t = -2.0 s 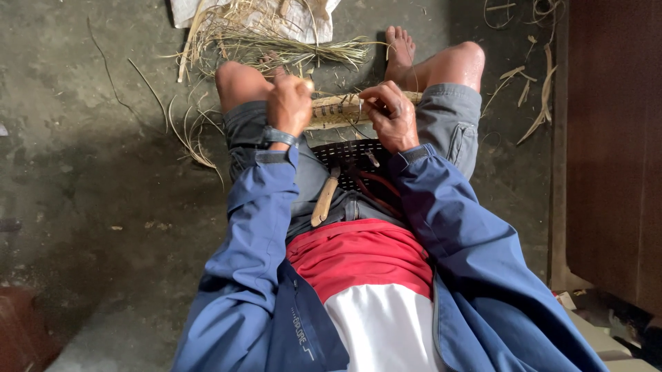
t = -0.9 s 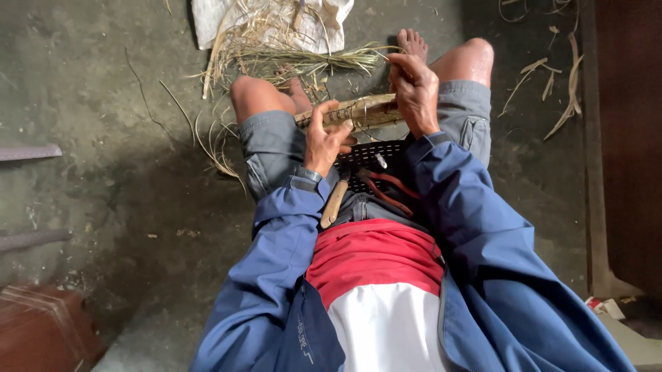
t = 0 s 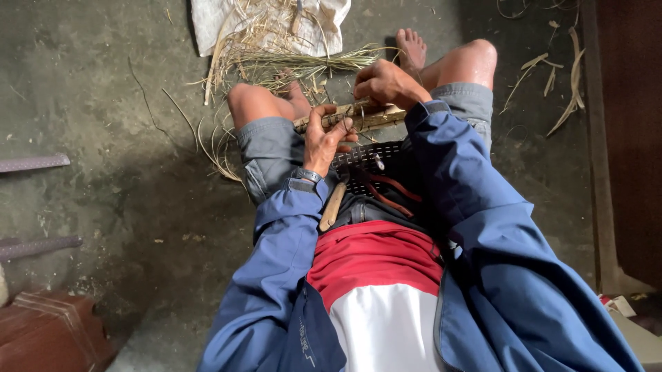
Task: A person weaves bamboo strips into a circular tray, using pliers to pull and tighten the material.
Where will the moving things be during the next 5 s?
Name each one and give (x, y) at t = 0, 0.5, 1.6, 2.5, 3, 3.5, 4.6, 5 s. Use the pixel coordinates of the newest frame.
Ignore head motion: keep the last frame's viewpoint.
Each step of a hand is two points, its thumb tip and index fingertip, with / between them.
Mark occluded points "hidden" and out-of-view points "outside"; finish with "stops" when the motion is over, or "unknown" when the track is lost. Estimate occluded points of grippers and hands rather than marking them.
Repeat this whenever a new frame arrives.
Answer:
thin bamboo binding strip: (353, 115) (358, 113) (354, 112) (354, 113) (352, 125) (357, 122) (363, 127) (370, 112)
right hand: (357, 92)/(357, 96) (361, 93)/(363, 97) (353, 99)/(350, 104) (354, 95)/(356, 98) (360, 135)/(361, 129) (363, 147)/(364, 145) (385, 135)/(376, 125) (360, 122)/(363, 128)

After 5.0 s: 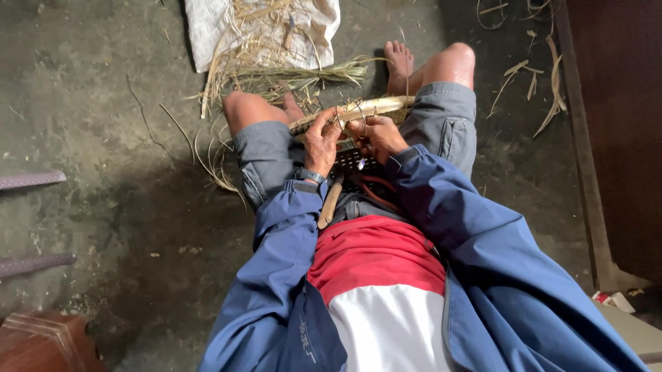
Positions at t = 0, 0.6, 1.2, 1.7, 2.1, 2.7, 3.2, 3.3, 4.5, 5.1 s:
round woven bamboo tray: (355, 114) (354, 115) (354, 114) (354, 115) (351, 118) (349, 120) (344, 124) stops
thin bamboo binding strip: (358, 112) (359, 113) (356, 110) (354, 110) (345, 112) (342, 114) (346, 115) (346, 115) (342, 120) (341, 121)
left hand: (338, 120)/(338, 108) (339, 118)/(340, 108) (338, 119)/(339, 108) (341, 121)/(341, 110) (339, 123)/(339, 111) (337, 124)/(336, 113) (354, 129)/(334, 115) (353, 127)/(334, 117) (340, 127)/(332, 115) (339, 126)/(333, 115)
right hand: (349, 122)/(353, 128) (353, 129)/(354, 131) (343, 124)/(346, 126) (349, 132)/(350, 136) (350, 138)/(352, 145) (349, 147)/(349, 153) (355, 139)/(352, 140) (354, 142)/(351, 143) (349, 142)/(347, 140) (346, 144)/(345, 146)

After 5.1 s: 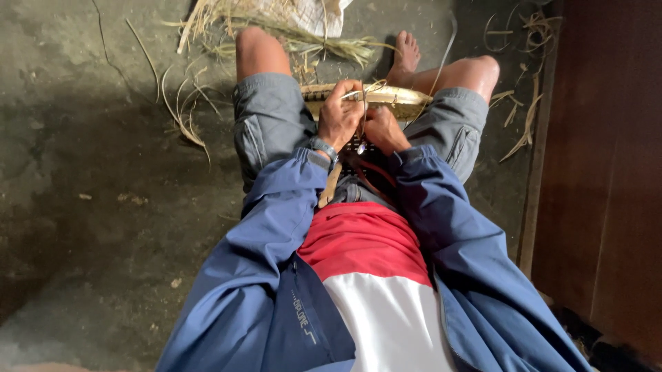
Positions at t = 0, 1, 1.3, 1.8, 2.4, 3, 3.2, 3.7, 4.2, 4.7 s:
red-handled pliers: (372, 174) (372, 174) (372, 174) (372, 174) (368, 169) (424, 188) (434, 152) (383, 132) (378, 118) (377, 115)
thin bamboo binding strip: (364, 97) (366, 96) (364, 97) (366, 98) (362, 100) (362, 97) (361, 87) (347, 85) (349, 83) (357, 81)
left hand: (363, 102)/(361, 88) (362, 101)/(362, 88) (363, 96)/(363, 89) (361, 98)/(363, 86) (355, 109)/(350, 104) (363, 99)/(366, 102) (362, 90)/(363, 96) (356, 89)/(358, 92) stops
right hand: (360, 122)/(357, 125) (354, 126)/(355, 125) (353, 125)/(356, 128) (356, 125)/(357, 126) (376, 168)/(381, 159) (429, 192)/(430, 186) (430, 181)/(429, 170) (374, 150)/(378, 142) (364, 139)/(367, 127) (367, 145)/(365, 122)

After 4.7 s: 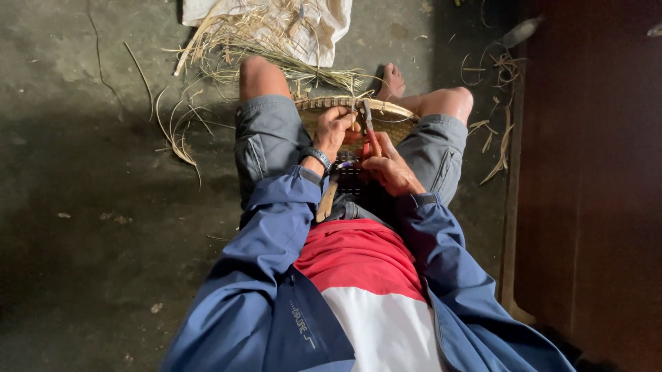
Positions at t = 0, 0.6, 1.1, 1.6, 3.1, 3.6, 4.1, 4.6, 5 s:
thin bamboo binding strip: (353, 106) (354, 105) (353, 106) (352, 104) (352, 89) (354, 90) (361, 99) stops
left hand: (355, 115)/(356, 115) (361, 102)/(352, 107) (362, 102)/(350, 107) (364, 104)/(354, 109) (360, 93)/(359, 107) (361, 97)/(363, 109) (355, 102)/(355, 93) (359, 102)/(359, 97) (358, 101)/(359, 98)

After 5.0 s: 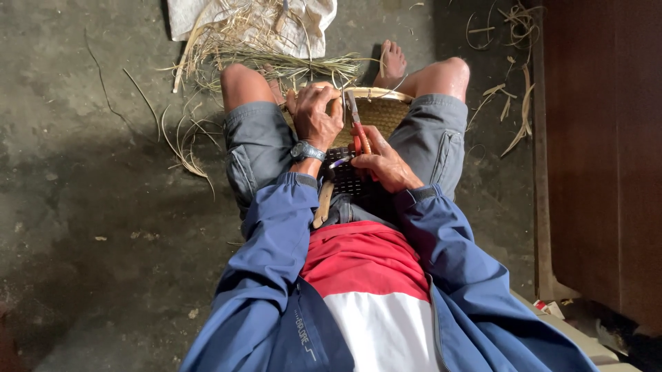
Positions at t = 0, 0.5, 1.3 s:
thin bamboo binding strip: (341, 97) (334, 106) (331, 106)
left hand: (338, 98)/(338, 95) (328, 111)/(329, 111) (343, 112)/(343, 110)

